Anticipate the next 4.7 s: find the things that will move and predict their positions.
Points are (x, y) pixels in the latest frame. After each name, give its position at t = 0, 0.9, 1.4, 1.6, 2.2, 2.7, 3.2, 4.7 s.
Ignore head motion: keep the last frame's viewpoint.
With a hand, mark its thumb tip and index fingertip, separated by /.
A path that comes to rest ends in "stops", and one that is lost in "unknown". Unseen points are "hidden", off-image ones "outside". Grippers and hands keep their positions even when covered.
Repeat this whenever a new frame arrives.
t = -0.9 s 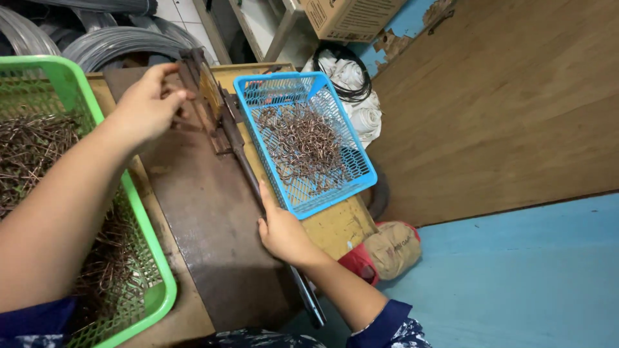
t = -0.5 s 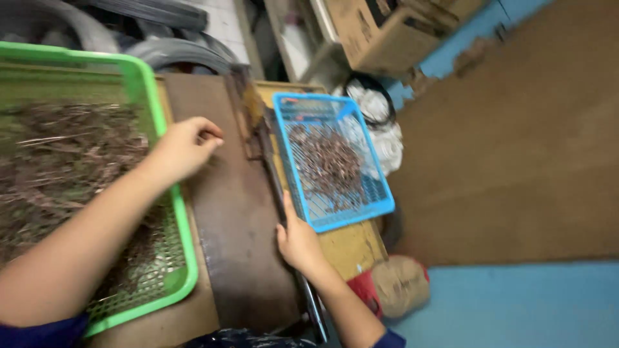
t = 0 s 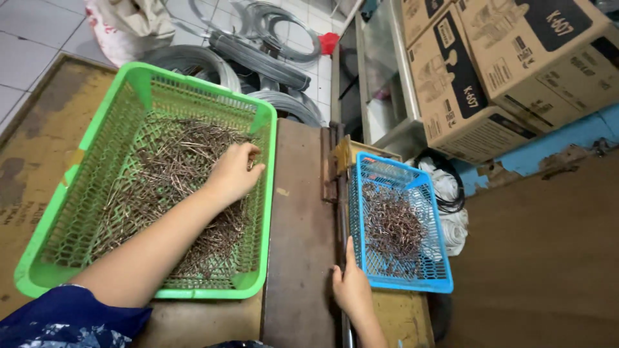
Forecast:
long steel lever handle: (345, 237) (346, 236) (346, 240) (345, 240) (343, 238) (343, 239) (343, 238) (371, 224)
short copper-colored wire piece: hidden hidden hidden hidden (239, 170) (230, 164) (242, 171) (316, 169)
left hand: (264, 165)/(258, 151) (224, 195)/(233, 175) (233, 203)/(236, 190) (239, 181)/(238, 169) (242, 166)/(251, 168) (234, 173)/(241, 165) (238, 171)/(245, 169) (309, 175)/(313, 171)
right hand: (336, 268)/(353, 237) (337, 269)/(353, 238) (338, 271)/(353, 240) (337, 271)/(353, 241) (333, 269)/(349, 239) (335, 269)/(350, 239) (335, 268)/(350, 239) (366, 257)/(372, 217)

